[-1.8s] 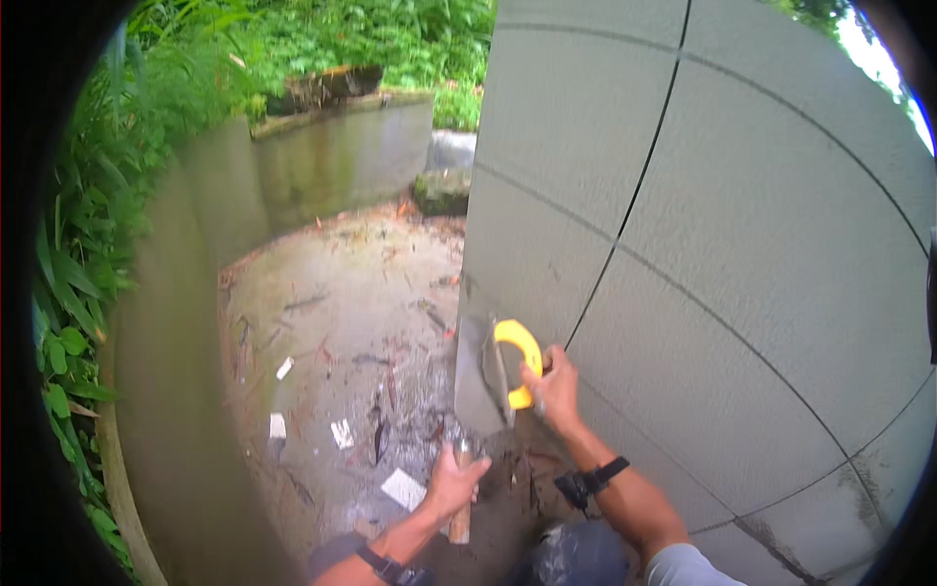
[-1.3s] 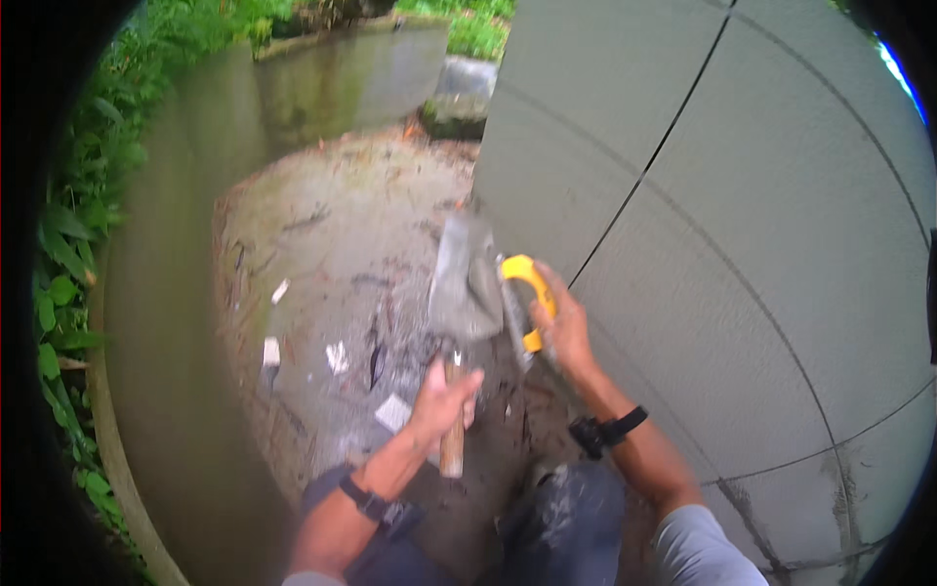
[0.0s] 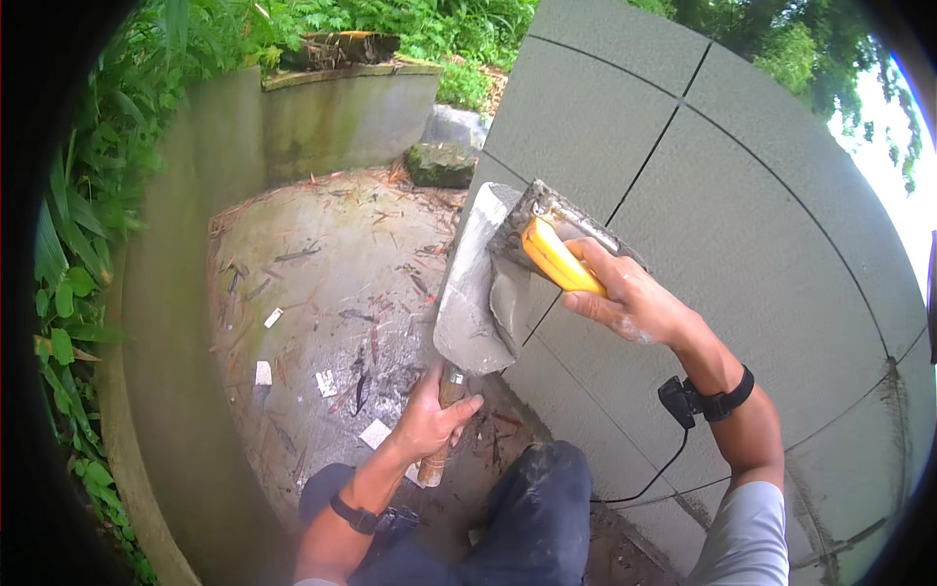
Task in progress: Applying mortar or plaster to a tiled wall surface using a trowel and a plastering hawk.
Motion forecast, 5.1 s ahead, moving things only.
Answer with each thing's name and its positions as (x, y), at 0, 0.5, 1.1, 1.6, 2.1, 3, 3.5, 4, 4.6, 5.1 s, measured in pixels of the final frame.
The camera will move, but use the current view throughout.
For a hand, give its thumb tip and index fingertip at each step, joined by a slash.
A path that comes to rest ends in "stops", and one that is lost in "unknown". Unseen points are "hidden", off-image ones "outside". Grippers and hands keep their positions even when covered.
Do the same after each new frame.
metal trowel with wooden handle: (473, 315) (401, 308) (383, 351) (381, 343) (381, 340) (413, 318) (401, 336) (394, 339) (395, 342) (392, 349)
grout float with yellow handle: (564, 249) (600, 40) (557, 24) (573, 28) (613, 43) (442, 238) (604, 37) (621, 47) (667, 68) (559, 36)
left hand: (480, 401)/(460, 358) (425, 395)/(412, 372) (408, 400)/(393, 385) (408, 396)/(388, 379) (405, 393)/(388, 375) (429, 387)/(406, 356) (419, 395)/(398, 371) (413, 399)/(390, 373) (411, 398)/(395, 375) (412, 403)/(386, 378)
right hand: (566, 300)/(568, 260) (572, 71)/(591, 49) (530, 32)/(544, 26) (546, 23)/(563, 21) (589, 37)/(603, 40) (455, 278)/(460, 250) (575, 29)/(593, 32) (595, 37)/(608, 38) (644, 55)/(661, 61) (530, 19)/(554, 25)

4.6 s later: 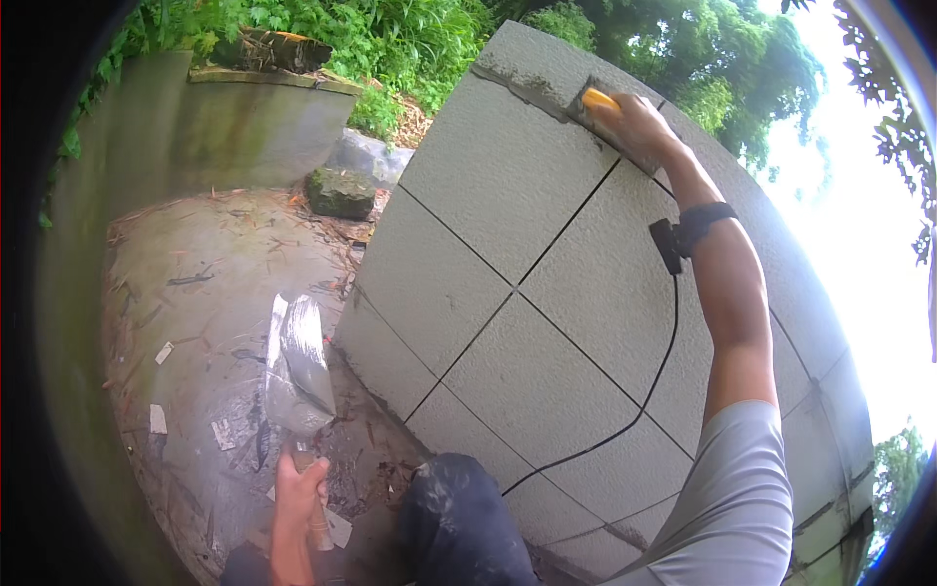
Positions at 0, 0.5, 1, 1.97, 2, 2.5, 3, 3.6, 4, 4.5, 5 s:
metal trowel with wooden handle: (300, 398) (297, 405) (296, 404) (337, 409) (334, 412) (314, 405) (357, 384) (298, 404) (256, 402) (274, 397) (277, 396)
grout float with yellow handle: (615, 123) (509, 75) (500, 78) (407, 356) (394, 364) (429, 394) (424, 427) (438, 213) (411, 199) (431, 185) (443, 189)
left hand: (325, 462)/(302, 435) (326, 468)/(293, 438) (328, 467)/(304, 445) (358, 481)/(349, 461) (361, 483)/(353, 463) (343, 478)/(323, 450) (330, 490)/(308, 453) (277, 479)/(256, 451) (265, 479)/(242, 459) (276, 476)/(253, 455) (280, 481)/(255, 456)
right hand: (596, 108)/(608, 116) (485, 52)/(507, 63) (483, 71)/(486, 70) (447, 322)/(419, 337) (427, 330)/(399, 346) (440, 438)/(433, 410) (432, 458)/(397, 433) (415, 253)/(433, 229) (400, 215)/(405, 207) (408, 193)/(416, 186) (418, 201)/(441, 192)

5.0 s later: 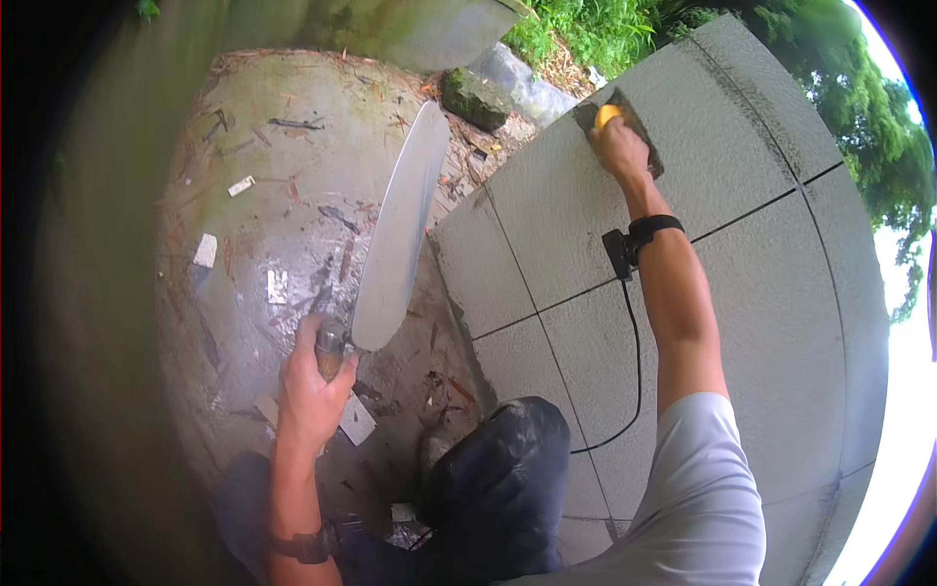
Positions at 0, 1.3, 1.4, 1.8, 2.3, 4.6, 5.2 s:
metal trowel with wooden handle: (387, 264) (391, 275) (397, 281) (392, 276) (356, 273) (280, 354) (237, 292)
grout float with yellow handle: (618, 132) (690, 232) (688, 246) (650, 208) (600, 148) (537, 294) (479, 222)
left hand: (347, 362)/(326, 323) (355, 364)/(341, 322) (360, 366)/(347, 323) (360, 368)/(346, 328) (343, 375)/(308, 321) (287, 375)/(283, 341) (240, 400)/(213, 363)
right hand: (590, 132)/(613, 134) (666, 231)/(686, 227) (663, 245)/(682, 243) (628, 188)/(636, 204) (578, 141)/(577, 154) (503, 304)/(503, 270) (467, 229)/(473, 222)

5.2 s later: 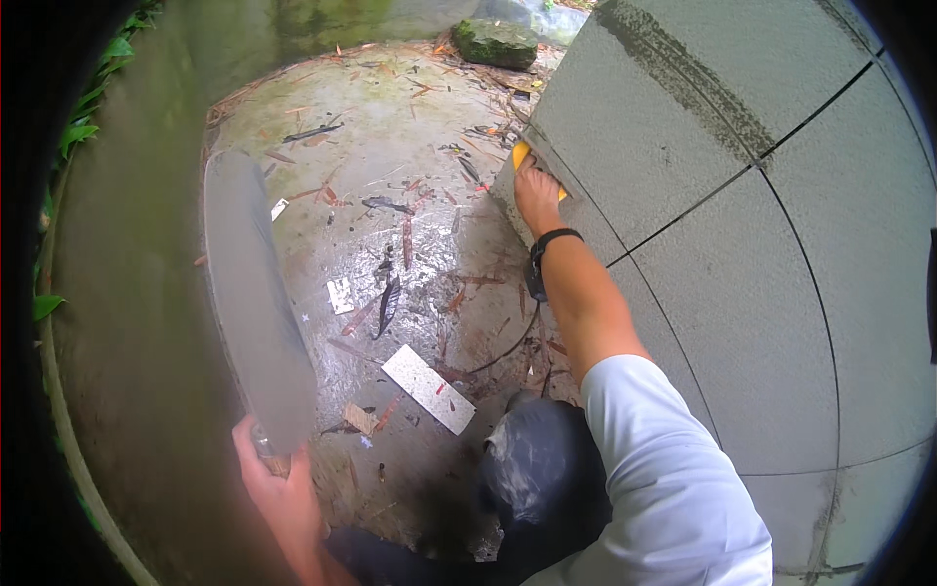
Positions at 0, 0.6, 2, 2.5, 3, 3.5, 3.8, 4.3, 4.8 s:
metal trowel with wooden handle: (266, 337) (320, 311) (371, 303) (446, 294) (565, 336) (582, 200) (639, 258) (498, 294) (501, 292)
grout float with yellow handle: (537, 164) (577, 190) (567, 217) (647, 310) (672, 314) (734, 330) (824, 262) hidden hidden
left hand: (296, 443)/(262, 413) (333, 417)/(302, 387) (368, 409)/(339, 368) (427, 376)/(411, 341) (555, 415)/(549, 373) (559, 345)/(544, 286) (537, 377)/(526, 310) (476, 383)/(473, 354) (477, 378)/(470, 345)
right hand: (526, 175)/(530, 166) (553, 202)/(571, 188) (548, 219)/(568, 213) (619, 311)/(641, 311) (710, 286)/(668, 306) (719, 400)/(731, 333) (793, 320)/(826, 250) unknown

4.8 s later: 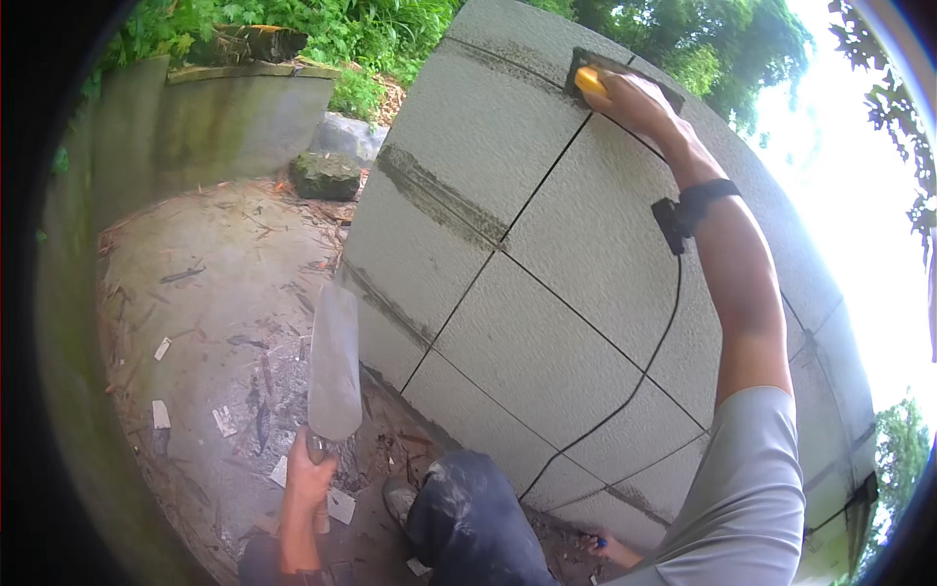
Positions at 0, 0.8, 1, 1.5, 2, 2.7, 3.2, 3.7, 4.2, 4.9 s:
metal trowel with wooden handle: (332, 390) (343, 380) (358, 373) (313, 375) (390, 426) outside outside outside outside (856, 506)
grout float with yellow handle: (618, 88) (594, 103) (673, 166) (553, 380) (710, 517) hidden hidden hidden hidden hidden
left hand: (332, 453)/(321, 431) (346, 447)/(331, 417) (360, 443)/(347, 412) (312, 443)/(298, 421) (390, 467)/(376, 434) outside outside outside outside (852, 548)/(862, 517)
right hand: (588, 96)/(600, 87) (562, 87)/(574, 96) (646, 144)/(652, 152) (540, 396)/(539, 392) (719, 516)/(698, 530) unknown

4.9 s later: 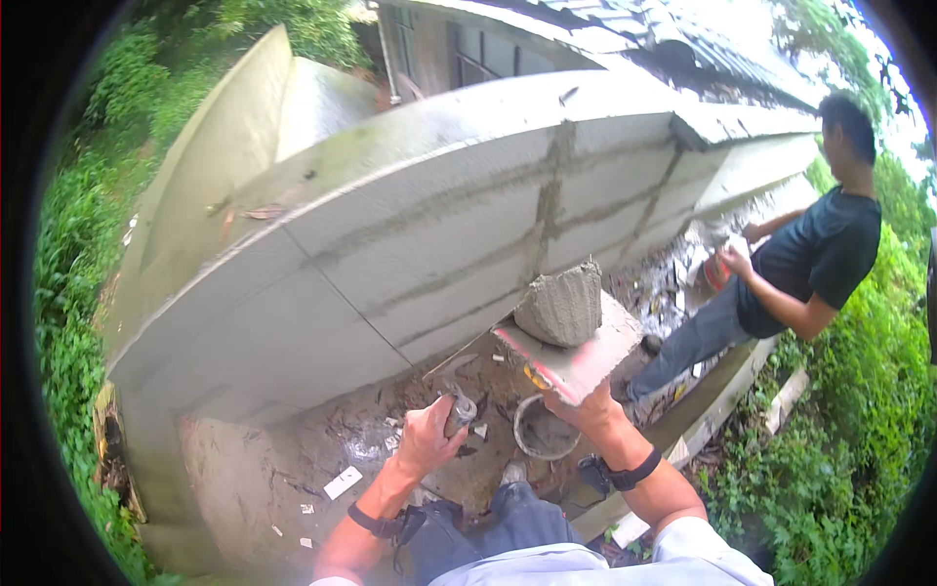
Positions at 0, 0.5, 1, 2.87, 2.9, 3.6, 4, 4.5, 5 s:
metal trowel with wooden handle: (457, 374) (294, 394) (111, 382) (174, 456) (173, 460) (174, 466) (176, 466) (175, 461) (183, 449)
grout float with yellow handle: (568, 349) (480, 324) (84, 375) (170, 362) (170, 362) (183, 356) (188, 360) (169, 345) (198, 357)
left hand: (466, 429)/(453, 400) (314, 468)/(279, 449) (131, 459)/(145, 429) (192, 486)/(195, 486) (191, 488)/(193, 489) (191, 492)/(193, 493) (191, 492)/(194, 493) (190, 487)/(193, 488) (202, 473)/(203, 472)
right hand: (536, 351)/(509, 328) (420, 351)/(407, 303) (92, 427)/(102, 360) (175, 394)/(177, 377) (174, 392)/(174, 376) (182, 379)/(185, 365) (190, 386)/(190, 372) (170, 371)/(173, 357) (197, 382)/(199, 367)

